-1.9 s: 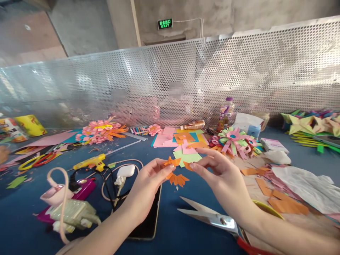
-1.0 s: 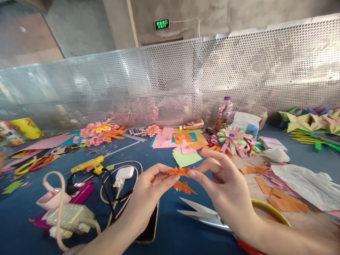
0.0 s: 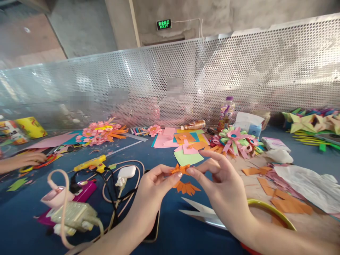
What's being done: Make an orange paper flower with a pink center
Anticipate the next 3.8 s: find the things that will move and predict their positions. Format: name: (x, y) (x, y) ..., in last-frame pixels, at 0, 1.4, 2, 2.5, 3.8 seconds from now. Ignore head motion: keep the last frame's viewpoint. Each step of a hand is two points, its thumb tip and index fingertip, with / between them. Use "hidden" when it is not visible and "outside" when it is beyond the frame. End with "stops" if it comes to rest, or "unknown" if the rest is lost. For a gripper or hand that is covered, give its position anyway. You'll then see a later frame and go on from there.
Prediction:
orange paper flower: (183, 178) (180, 178) (181, 178) (184, 183) (186, 193)
left hand: (182, 173)/(180, 173) (180, 172)/(178, 172) (180, 173)/(179, 174) (180, 181)/(180, 179) (181, 193)/(182, 194)
right hand: (193, 169)/(201, 155) (188, 172)/(189, 180) (187, 174)/(189, 182) (193, 184)/(191, 183) (194, 197)/(191, 186)

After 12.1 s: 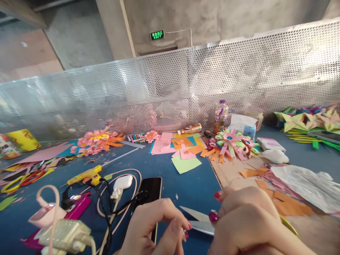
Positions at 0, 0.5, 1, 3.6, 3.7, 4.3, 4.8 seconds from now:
orange paper flower: hidden hidden (182, 232) (158, 232) (167, 209) (163, 184) (159, 179)
yellow hot glue gun: (88, 175) (88, 175) (88, 175) (96, 146) (106, 129) (214, 130) (225, 164)

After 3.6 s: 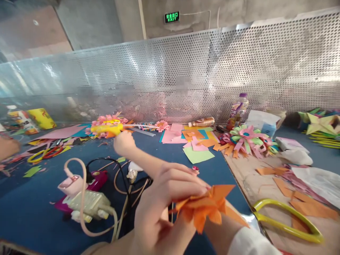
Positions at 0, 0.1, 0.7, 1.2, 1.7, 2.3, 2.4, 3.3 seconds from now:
orange paper flower: (206, 205) (203, 188) (189, 166) (182, 162) (188, 162) (190, 168) stops
yellow hot glue gun: (109, 128) (119, 113) (249, 119) (255, 156) (253, 171) (259, 173) stops
left hand: (206, 212)/(220, 201) (192, 183)/(200, 174) (188, 158)/(187, 157) (183, 155)/(180, 153) (187, 158)/(183, 156) (192, 164)/(186, 161) stops
right hand: (112, 139)/(116, 135) (119, 125)/(123, 126) (231, 135)/(228, 133) (234, 169)/(226, 170) (229, 175)/(236, 196) (230, 184)/(241, 197) (231, 184)/(243, 197) (233, 182)/(248, 199)

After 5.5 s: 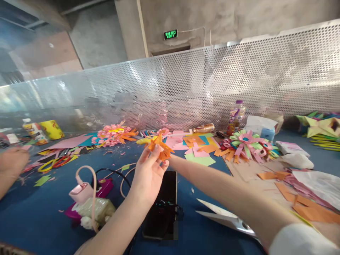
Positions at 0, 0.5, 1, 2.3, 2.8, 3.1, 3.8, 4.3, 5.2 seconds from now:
orange paper flower: (160, 147) (151, 142) (168, 152) (189, 167) (190, 168) (190, 168) (191, 171) stops
left hand: (159, 145)/(155, 145) (152, 141)/(147, 143) (167, 150)/(165, 149) (185, 161)/(183, 159) (188, 162)/(186, 161) (187, 163)/(186, 161) (190, 165)/(189, 163) stops

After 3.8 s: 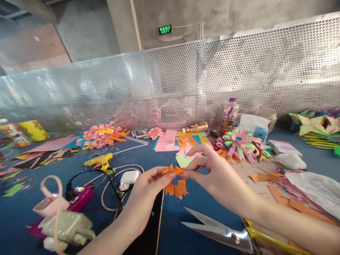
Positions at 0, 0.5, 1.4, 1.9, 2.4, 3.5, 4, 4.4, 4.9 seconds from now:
orange paper flower: (175, 180) (176, 180) (175, 181) (174, 182) (174, 186) outside hidden hidden hidden
left hand: (175, 173)/(175, 170) (176, 173)/(175, 172) (175, 175)/(175, 173) (174, 175)/(173, 172) (172, 179)/(171, 177) (153, 165)/(165, 172) (165, 166)/(170, 173) (171, 174)/(171, 182) (172, 178)/(169, 188)
right hand: (185, 172)/(189, 158) (185, 172)/(190, 160) (186, 172)/(191, 164) (184, 174)/(188, 163) (183, 184)/(181, 177) outside unknown

